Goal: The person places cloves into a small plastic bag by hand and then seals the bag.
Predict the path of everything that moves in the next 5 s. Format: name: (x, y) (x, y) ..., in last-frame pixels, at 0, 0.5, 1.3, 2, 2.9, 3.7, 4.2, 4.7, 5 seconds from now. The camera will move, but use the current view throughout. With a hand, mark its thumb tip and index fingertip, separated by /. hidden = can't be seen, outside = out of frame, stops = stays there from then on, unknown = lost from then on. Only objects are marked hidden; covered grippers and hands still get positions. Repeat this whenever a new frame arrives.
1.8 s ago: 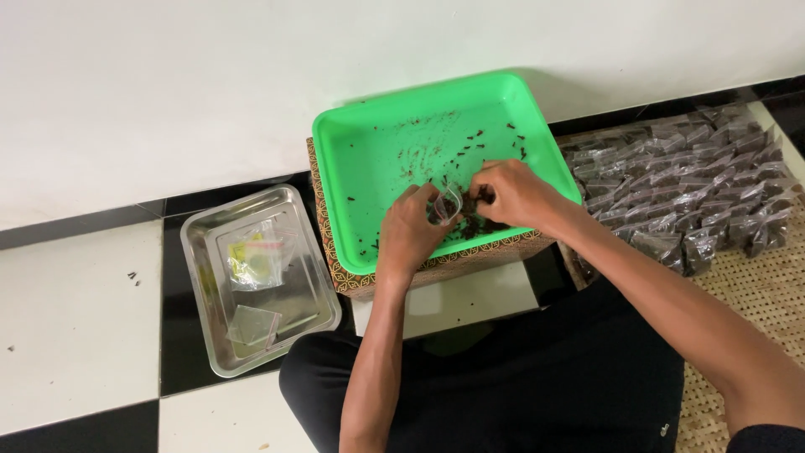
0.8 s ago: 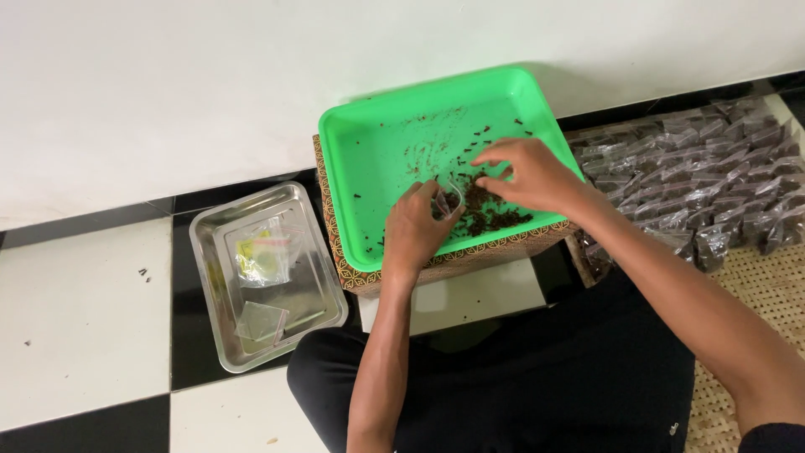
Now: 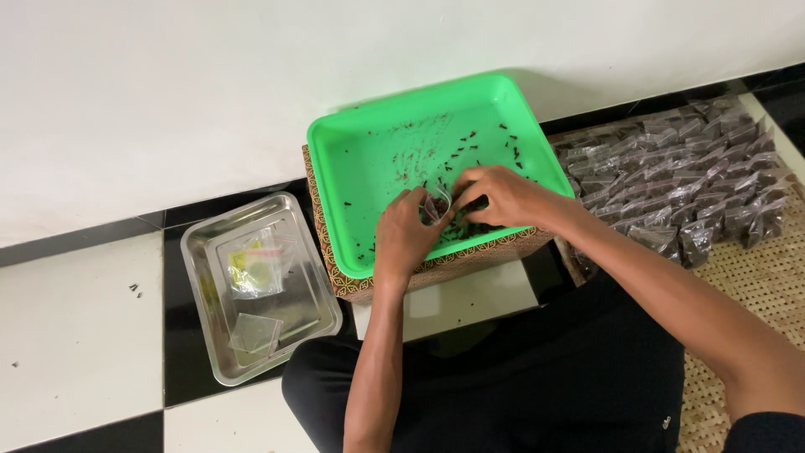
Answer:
pile of dark brown cloves: (470, 214) (476, 211) (478, 216) (484, 223) (468, 209) (467, 212) (465, 222) stops
left hand: (454, 218)/(433, 217) (453, 219)/(432, 217) (454, 225)/(435, 216) (455, 224)/(434, 215) (449, 219)/(431, 214) (446, 222)/(424, 206) (448, 230)/(432, 208) stops
right hand: (463, 221)/(455, 213) (472, 214)/(465, 199) (469, 205)/(466, 196) (450, 193)/(441, 190) (464, 214)/(470, 182) (470, 214)/(462, 209) (465, 185)/(457, 178) (449, 199)/(431, 196) (450, 198)/(436, 199)

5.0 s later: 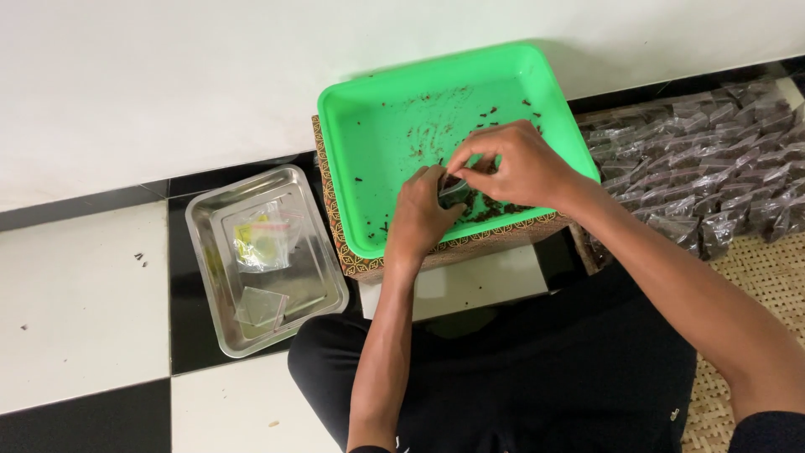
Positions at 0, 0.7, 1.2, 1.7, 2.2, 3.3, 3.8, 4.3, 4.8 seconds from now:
small clear plastic zip bag: (452, 187) (456, 178) (459, 183) (459, 180) (421, 182) (434, 193) stops
pile of dark brown cloves: (496, 206) (496, 206) (496, 206) (496, 206) (496, 206) (474, 194) (470, 189) (478, 196) (478, 196)
left hand: (463, 211)/(448, 190) (466, 192)/(449, 171) (463, 184)/(458, 176) (468, 208)/(455, 162) (448, 186)/(432, 189) (441, 218)/(430, 199) (446, 223)/(428, 202) (445, 214)/(424, 197) (450, 216)/(425, 196)
right hand: (469, 173)/(454, 172) (482, 173)/(476, 175) (484, 184)/(470, 183) (483, 176)/(467, 177) (479, 163)/(467, 149) (474, 194)/(464, 186) (469, 181)/(466, 178) (451, 175)/(444, 158) (440, 175)/(425, 159)

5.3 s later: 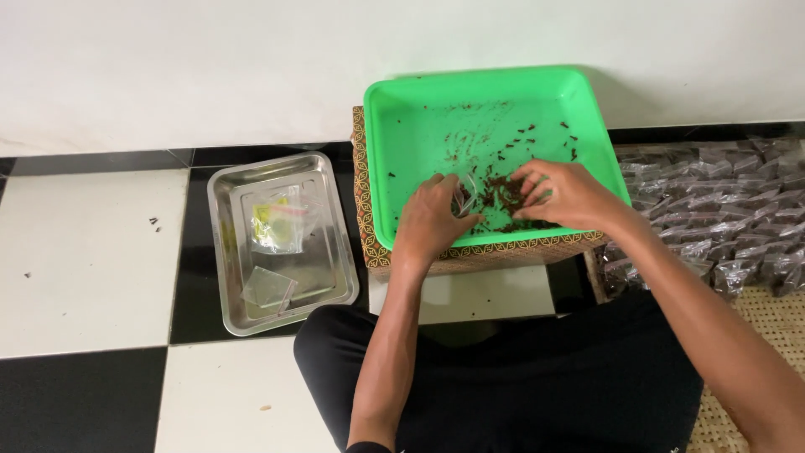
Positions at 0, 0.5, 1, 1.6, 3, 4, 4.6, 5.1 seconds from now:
small clear plastic zip bag: (464, 196) (461, 197) (467, 198) (469, 195) (464, 204) (471, 204) (467, 213) (462, 207)
pile of dark brown cloves: (506, 195) (515, 190) (508, 190) (526, 199) stops
left hand: (479, 221)/(455, 207) (481, 217)/(457, 208) (477, 227)/(459, 204) (482, 222)/(465, 203) (474, 223)/(462, 208) (482, 228)/(470, 217) (475, 229)/(468, 216) (474, 221)/(462, 214)
right hand: (523, 217)/(514, 180) (513, 198)/(505, 184) (504, 188)/(502, 185) (509, 174)/(512, 172) (481, 214)/(469, 210) (499, 199)/(483, 188) (479, 217)/(470, 211) (488, 210)/(476, 198)

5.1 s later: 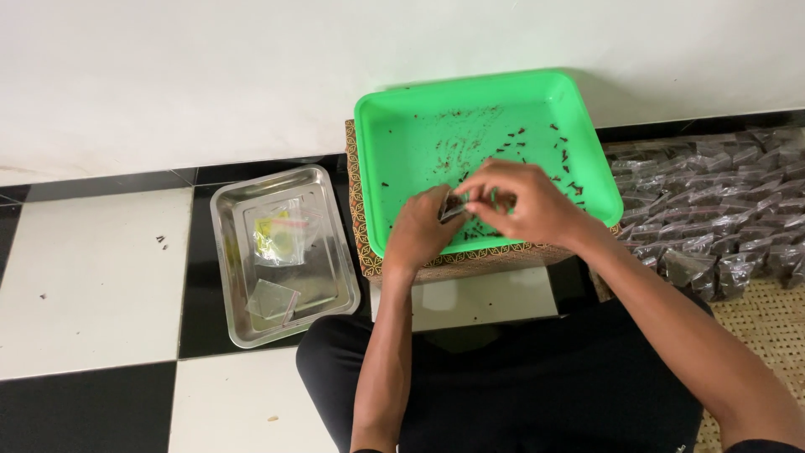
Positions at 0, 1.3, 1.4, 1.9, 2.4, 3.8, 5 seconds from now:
small clear plastic zip bag: (452, 208) (413, 200) (401, 201) (384, 204) (404, 206) (466, 199) (463, 199)
left hand: (464, 222)/(452, 214) (430, 211)/(423, 208) (423, 212)/(407, 205) (409, 211)/(394, 213) (423, 217)/(409, 211) (477, 213)/(462, 201) (471, 214)/(462, 192)
right hand: (475, 210)/(463, 199) (431, 199)/(409, 173) (425, 202)/(396, 180) (395, 232)/(399, 228) (465, 214)/(463, 220) (512, 159)/(494, 148) (510, 184)/(510, 165)

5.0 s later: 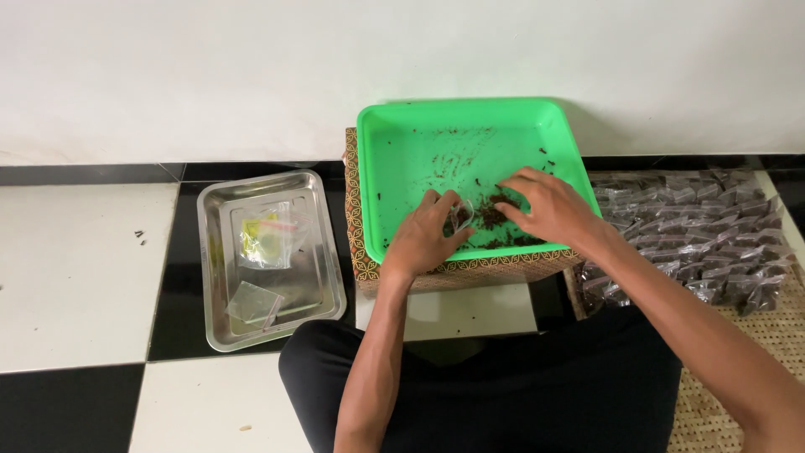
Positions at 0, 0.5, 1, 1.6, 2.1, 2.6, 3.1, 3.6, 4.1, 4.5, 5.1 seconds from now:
small clear plastic zip bag: (458, 218) (464, 217) (464, 220) (464, 216) (462, 216) (461, 216) (453, 222) (440, 213) (445, 211) (457, 213) (463, 208)
left hand: (465, 232)/(457, 210) (475, 229)/(469, 203) (478, 234)/(464, 213) (473, 234)/(462, 209) (473, 236)/(458, 214) (475, 233)/(455, 218) (459, 235)/(448, 219) (452, 229)/(441, 210) (458, 231)/(441, 214) (467, 235)/(455, 214) (471, 236)/(465, 208)
right hand: (502, 206)/(503, 189) (489, 226)/(490, 209) (493, 216)/(491, 211) (497, 185)/(494, 170) (480, 206)/(468, 198) (475, 206)/(459, 200) (512, 219)/(508, 200) (492, 204)/(477, 188) (481, 234)/(474, 230) (510, 205)/(505, 197) (489, 216)/(490, 212)

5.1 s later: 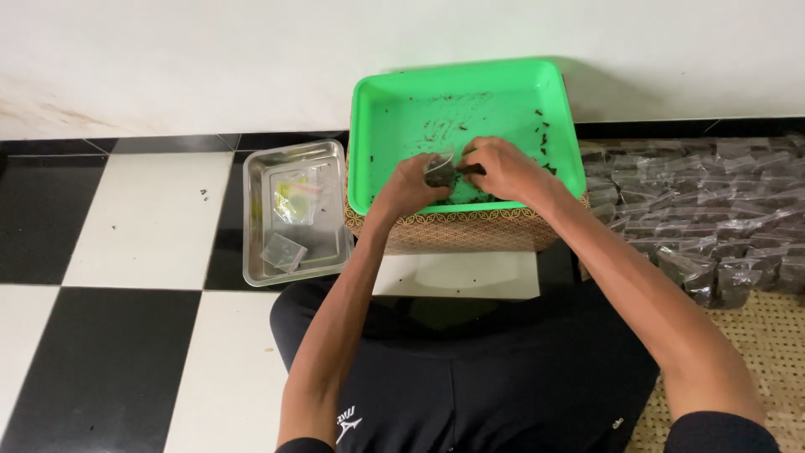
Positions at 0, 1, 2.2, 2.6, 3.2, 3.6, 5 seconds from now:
left hand: (445, 198)/(442, 172) (448, 184)/(445, 160) (451, 184)/(439, 167) (452, 183)/(435, 170) (455, 191)/(437, 174) stops
right hand: (464, 178)/(468, 175) (462, 162)/(465, 155) (451, 152)/(437, 130) (468, 185)/(469, 166) (472, 175)/(472, 170) (457, 144)/(457, 136) (518, 162)/(518, 160)

